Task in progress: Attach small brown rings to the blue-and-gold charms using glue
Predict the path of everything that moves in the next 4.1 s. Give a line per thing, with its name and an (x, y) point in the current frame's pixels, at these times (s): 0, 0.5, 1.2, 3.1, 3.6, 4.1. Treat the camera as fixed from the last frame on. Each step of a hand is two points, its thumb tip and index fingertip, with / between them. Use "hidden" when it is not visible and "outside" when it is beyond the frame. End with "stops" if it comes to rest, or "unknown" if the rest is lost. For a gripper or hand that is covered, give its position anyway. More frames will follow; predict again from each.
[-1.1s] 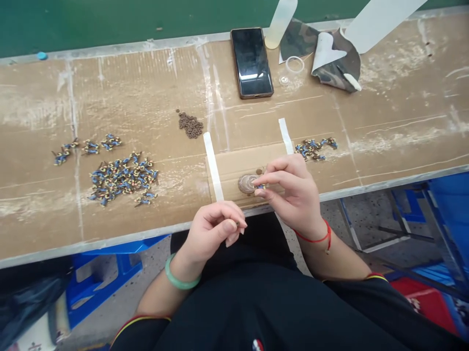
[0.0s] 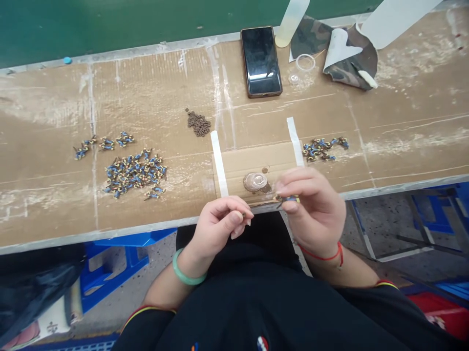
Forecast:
blue-and-gold charm: (288, 199) (272, 232) (288, 246) hidden (340, 236) hidden
small brown ring: (245, 216) (257, 230) (268, 236) hidden (325, 228) hidden
left hand: (243, 214)/(249, 222) (258, 232)/(253, 238) (270, 238)/(279, 245) (301, 272)/(346, 223) (297, 272)/(335, 221) (147, 204)/(148, 195)
right hand: (279, 204)/(269, 202) (266, 235)/(255, 232) (273, 252)/(277, 246) unknown

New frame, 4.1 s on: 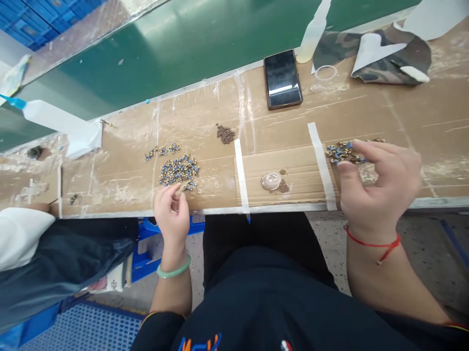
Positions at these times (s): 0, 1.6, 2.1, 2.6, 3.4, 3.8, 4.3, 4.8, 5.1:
blue-and-gold charm: hidden (313, 206) (334, 191) (329, 196) (311, 168) (395, 185) (430, 215) (372, 183) (316, 181)
small brown ring: hidden hidden hidden (229, 161) hidden hidden hidden (295, 228) (266, 212)
left hand: (184, 193)/(185, 187) (211, 125)/(216, 129) (210, 123)/(212, 131) (235, 161)/(227, 167) (288, 221)/(304, 228) (334, 234)/(322, 238) (343, 251)/(342, 261) (304, 237)/(287, 231) (269, 219)/(265, 221)
right hand: (337, 165)/(342, 143) (313, 205)/(298, 202) (353, 187)/(321, 189) (343, 191)/(318, 190) (324, 156)/(295, 158) (401, 188)/(367, 171) (416, 215)/(401, 197) (396, 177)/(346, 174) (316, 179)/(302, 177)

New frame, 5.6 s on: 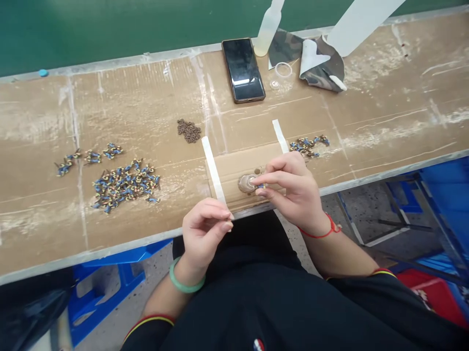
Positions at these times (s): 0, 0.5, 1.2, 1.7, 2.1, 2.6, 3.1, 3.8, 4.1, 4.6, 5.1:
blue-and-gold charm: (260, 185) (255, 187) (257, 187) (295, 195) (296, 199) (268, 183) (266, 183) (322, 237) (327, 247) (330, 244) (359, 247)
small brown ring: (230, 218) (231, 216) (230, 215) (267, 211) (261, 216) (229, 207) (230, 205) (272, 222) (273, 226) (277, 224) hidden
left hand: (233, 224)/(229, 218) (232, 222)/(230, 217) (232, 220)/(229, 215) (270, 217)/(268, 211) (260, 220)/(259, 213) (233, 208)/(227, 204) (234, 207)/(228, 203) (270, 228)/(272, 220) (270, 231)/(274, 225) (265, 227)/(273, 219) (275, 239)/(288, 222)
right hand: (254, 187)/(250, 185) (251, 185)/(246, 185) (254, 186)/(249, 185) (292, 193)/(273, 193) (280, 195)/(267, 191) (259, 182)/(254, 181) (261, 182)/(257, 182) (296, 222)/(287, 217) (292, 228)/(286, 221) (290, 224)/(289, 219) (301, 225)/(292, 219)

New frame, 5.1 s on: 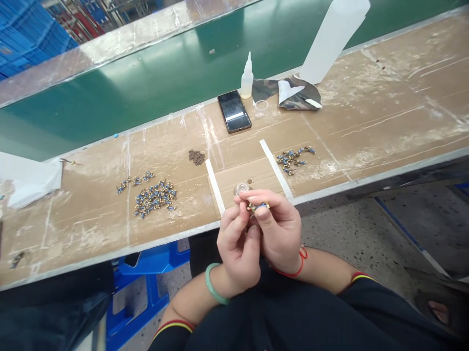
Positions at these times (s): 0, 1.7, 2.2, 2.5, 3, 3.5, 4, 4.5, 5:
blue-and-gold charm: (258, 206) (270, 260) (269, 245) (268, 229) (280, 188) (285, 172) stops
left hand: (253, 229)/(246, 207) (285, 232)/(257, 183) (265, 272)/(236, 216) (268, 263)/(244, 209) (194, 233)/(194, 218) (168, 223)/(168, 214) (171, 214)/(176, 210) (187, 227)/(190, 229) (225, 235)/(224, 232)
right hand: (253, 208)/(247, 205) (251, 255)/(254, 248) (257, 225)/(245, 217) (253, 216)/(246, 214) (279, 195)/(270, 192) (288, 194)/(283, 190) (252, 223)/(247, 234) (231, 240)/(219, 244) (230, 229)/(230, 236)

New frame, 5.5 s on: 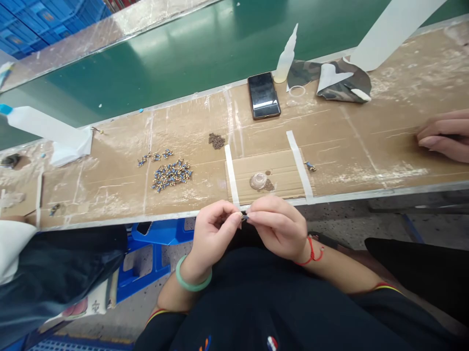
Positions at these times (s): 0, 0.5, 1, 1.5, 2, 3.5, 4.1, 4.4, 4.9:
blue-and-gold charm: (244, 217) (274, 203) (297, 183) (319, 163) (322, 176) (279, 176) (283, 170) (270, 180) (264, 182)
small brown ring: hidden hidden hidden hidden hidden hidden (236, 210) (222, 208) (230, 208)
left hand: (244, 212)/(240, 226) (244, 188)/(245, 198) (202, 147)/(204, 151) (205, 143)/(207, 146) (290, 220)/(286, 225) (298, 239)/(268, 229) (234, 213)/(239, 212) (227, 213)/(222, 213) (233, 213)/(228, 212)
right hand: (249, 216)/(242, 224) (276, 198)/(270, 197) unknown

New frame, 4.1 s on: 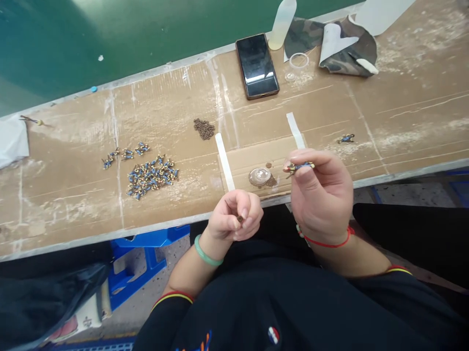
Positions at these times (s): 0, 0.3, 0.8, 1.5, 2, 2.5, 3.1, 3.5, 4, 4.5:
blue-and-gold charm: (299, 168) (278, 178) (269, 180) (294, 186) (284, 208) (290, 217) (302, 209) (310, 212) (318, 187) (322, 189)
small brown ring: (240, 218) (223, 219) (232, 217) (239, 208) (266, 212) (274, 221) (284, 213) (293, 216) (313, 188) (319, 190)
left hand: (243, 230)/(241, 216) (233, 228)/(222, 223) (238, 225)/(230, 220) (250, 215)/(240, 210) (278, 222)/(265, 218) (284, 232)/(271, 224) (279, 224)/(286, 216) (286, 226)/(297, 217) (288, 235)/(289, 192) (293, 244)/(291, 185)
right hand: (296, 170)/(286, 165) (271, 178)/(268, 179) (263, 179)/(260, 180) (277, 185)/(272, 185) (283, 209)/(275, 203) (288, 221)/(282, 215) (299, 215)/(297, 208) (309, 218)/(297, 212) (335, 189)/(312, 183) (322, 192)/(327, 185)

